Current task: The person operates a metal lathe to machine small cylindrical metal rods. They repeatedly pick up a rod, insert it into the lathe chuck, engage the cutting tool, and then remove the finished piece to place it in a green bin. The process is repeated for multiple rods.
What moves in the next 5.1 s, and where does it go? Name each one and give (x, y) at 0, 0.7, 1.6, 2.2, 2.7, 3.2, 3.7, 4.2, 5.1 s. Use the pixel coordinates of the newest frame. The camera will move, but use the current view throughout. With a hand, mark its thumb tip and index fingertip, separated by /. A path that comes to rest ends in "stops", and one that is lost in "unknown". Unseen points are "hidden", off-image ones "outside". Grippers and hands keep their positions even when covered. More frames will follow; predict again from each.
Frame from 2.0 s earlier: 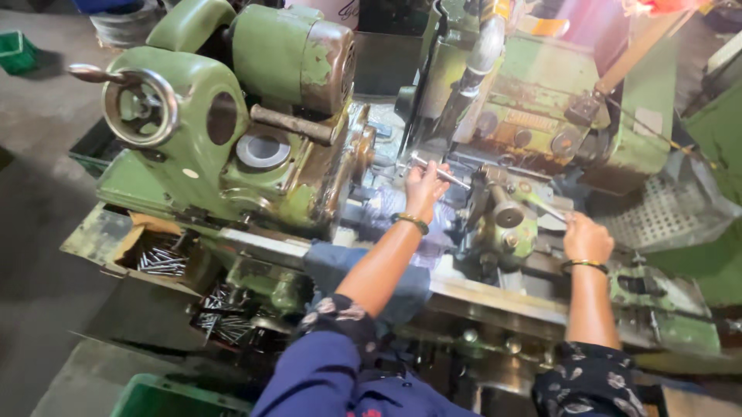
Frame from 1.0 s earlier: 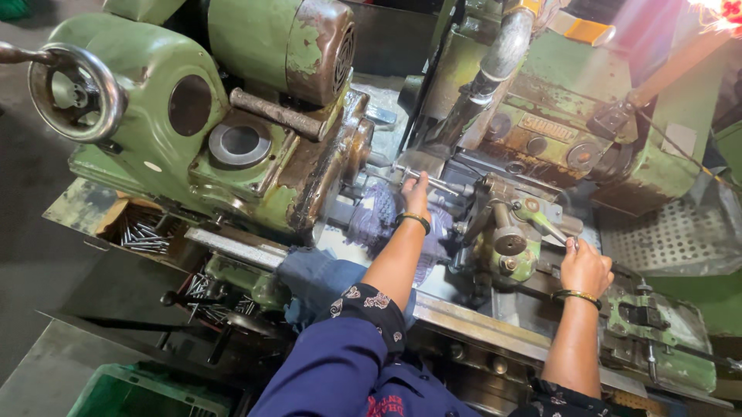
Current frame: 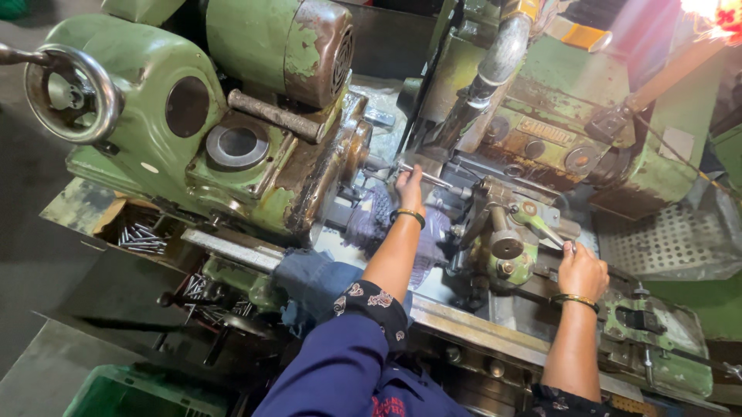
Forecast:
steel rod: (428, 177) (418, 180) (408, 204) (416, 203) (407, 219) (227, 291) (143, 391) (156, 394) outside
steel rod: (421, 202) (413, 200) (417, 179) (424, 179) (421, 188) (421, 188) (421, 188) hidden hidden
small metal drive dog clamp: (400, 164) (393, 170) hidden hidden (407, 166) (208, 252) (119, 357) (125, 365) outside
tailstock lever with black knob: (547, 231) (542, 231) (536, 232) (561, 243) stops
left hand: (418, 163)/(420, 168) (411, 165)/(411, 169) (407, 170)/(408, 171) (413, 164)/(411, 165) (407, 183)/(412, 176) (212, 269)/(195, 247) (126, 366)/(110, 349) (110, 378)/(111, 366) (175, 414)/(189, 401)
right hand: (567, 243)/(575, 245) (560, 251)/(566, 255) (554, 254)/(562, 261) (665, 361)/(656, 347) (543, 384)/(539, 387) (457, 358)/(456, 338) (416, 308)/(430, 292) (405, 345)/(411, 329) outside

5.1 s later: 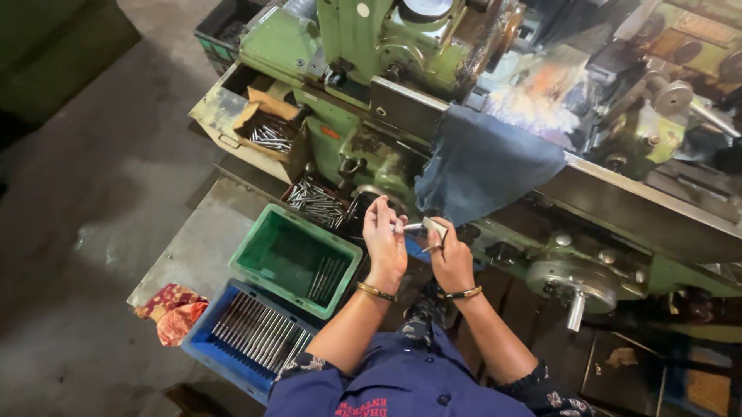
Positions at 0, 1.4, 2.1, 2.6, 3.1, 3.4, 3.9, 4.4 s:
steel rod: (412, 227) (398, 238) (400, 227) (376, 200) (377, 244) (402, 224) (417, 230) (402, 256)
small metal drive dog clamp: (392, 227) hidden hidden hidden hidden (379, 210) (428, 227) (409, 257)
flat metal snap gauge: (435, 228) (423, 234) (424, 233) (434, 249) hidden hidden hidden hidden
left hand: (379, 201)/(386, 198) (357, 206)/(355, 209) (363, 199)/(361, 202) (360, 192)/(350, 192) (368, 217)/(343, 218) (391, 202)/(374, 201) (432, 218)/(427, 223) (423, 249)/(406, 253)
right hand: (431, 230)/(434, 218) (419, 237)/(424, 219) (418, 238)/(424, 219) (431, 251)/(437, 235) (517, 218)/(508, 224) (517, 213)/(514, 215) (453, 219)/(439, 223) (429, 248)/(422, 262)

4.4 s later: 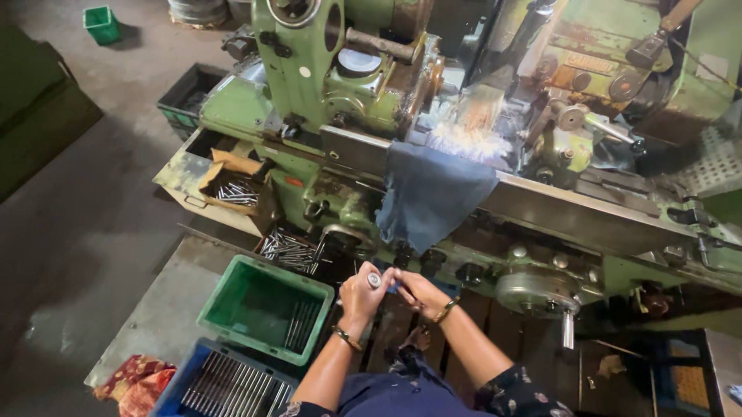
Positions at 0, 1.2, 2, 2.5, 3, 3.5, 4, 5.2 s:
steel rod: (373, 280) (354, 286) (311, 287) (307, 302) (309, 315) stops
steel rod: hidden hidden hidden hidden hidden (265, 382) (264, 379) (384, 278)
small metal drive dog clamp: (380, 281) (384, 284) (414, 275) (408, 278) (383, 272) (379, 275) (385, 285) (391, 280)
left hand: (392, 270)/(376, 277) (371, 273)/(365, 285) (309, 293)/(312, 287) (313, 293)/(315, 284) (246, 373)/(246, 369) (271, 366)/(270, 362) (266, 372)/(267, 366) (369, 267)/(391, 267)
right hand: (399, 270)/(394, 285) (377, 279)/(376, 280) (428, 279)/(424, 281) (421, 278)/(418, 282) (397, 270)/(395, 274) (395, 273)/(394, 276) (401, 285)/(398, 287) (402, 288)/(403, 284)

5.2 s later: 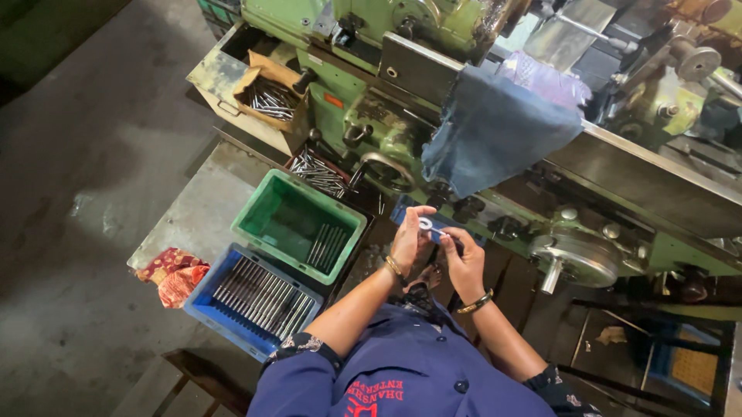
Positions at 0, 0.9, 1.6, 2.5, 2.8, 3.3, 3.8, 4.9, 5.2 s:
steel rod: (586, 29) (586, 29) (586, 29) (586, 29) (586, 29) (586, 29) (577, 41) (562, 61) (561, 63)
steel rod: (424, 224) (401, 219) (440, 236) (498, 123) (602, 26) (570, 53) hidden (573, 39) (570, 41)
small metal drive dog clamp: (431, 227) hidden hidden (473, 98) outside hidden hidden (547, 27) (545, 30)
tailstock lever with black knob: (726, 83) (726, 83) (726, 83) (726, 83) (726, 71) (711, 86) stops
left hand: (410, 210)/(432, 213) (461, 261)/(440, 253) (484, 297)/(477, 288) (497, 115)/(488, 107) (599, 13)/(598, 18) (583, 12)/(580, 20) (572, 23)/(567, 34) (566, 25)/(563, 29) (564, 25)/(561, 29)
right hand: (443, 238)/(443, 233) (456, 252)/(446, 273) (453, 293)/(469, 314) outside (741, 86)/outside (738, 98)/(740, 106) (732, 106)/(733, 117) (732, 104)/(733, 118) (738, 102)/(736, 116)

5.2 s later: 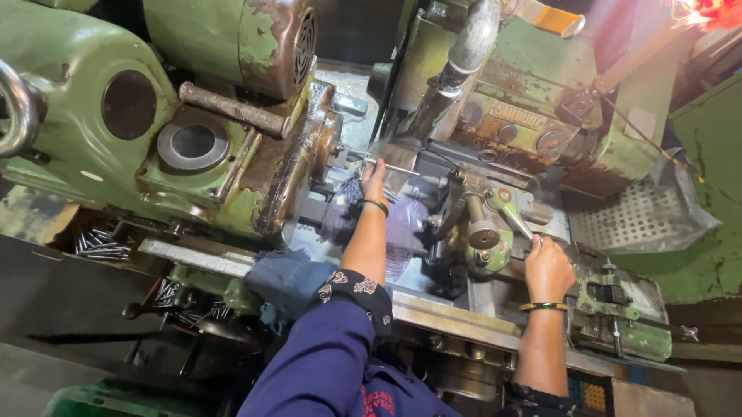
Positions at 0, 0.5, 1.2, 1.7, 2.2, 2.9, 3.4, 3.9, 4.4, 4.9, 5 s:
steel rod: (385, 193) (384, 193) (384, 172) (226, 291) (213, 391) outside outside outside outside outside outside
small metal drive dog clamp: (365, 159) (368, 160) (364, 167) (359, 176) hidden hidden hidden hidden hidden hidden hidden
small metal drive dog clamp: hidden hidden (389, 160) (216, 261) (213, 399) outside outside outside (215, 408) outside outside
tailstock lever with black knob: (517, 219) (523, 219) (535, 223) stops
left hand: (381, 155)/(382, 155) (381, 155)/(382, 155) (403, 168)/(391, 142) (240, 266)/(216, 239) (229, 384)/(213, 383) outside outside outside/(180, 416) outside outside outside
right hand: (537, 237)/(541, 246) (543, 235)/(548, 237) (580, 384)/(564, 374) (543, 368)/(528, 367) (285, 357)/(275, 358) (229, 411)/outside outside outside/(215, 414) (256, 392)/(253, 396) (235, 407)/(237, 411) (231, 409)/(235, 413)

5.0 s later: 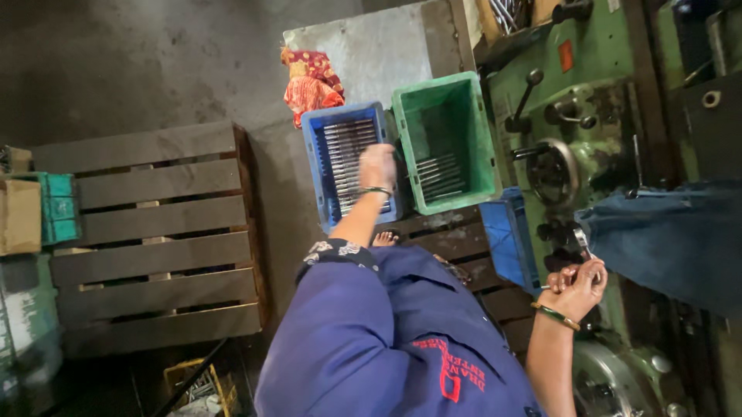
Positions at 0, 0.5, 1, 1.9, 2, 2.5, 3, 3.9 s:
steel rod: hidden (361, 194) (363, 178) (565, 272) (566, 276) (579, 293) (589, 278) (588, 312)
small metal drive dog clamp: (582, 242) (570, 250) (557, 255) (567, 280) (568, 284) (576, 298) hidden hidden
left hand: (387, 158)/(391, 155) (376, 190)/(377, 187) (376, 169)/(376, 166) (571, 245)/(578, 268) (573, 247)/(575, 274) (596, 277)/(580, 289) (601, 356)/(583, 337) (580, 397)/(583, 382)
right hand: (599, 261)/(592, 264) (588, 266)/(582, 268) (574, 274)/(569, 271) (574, 300)/(570, 292) (573, 302)/(570, 294) (591, 323)/(569, 306) (562, 331)/(538, 330) (534, 347)/(520, 366)

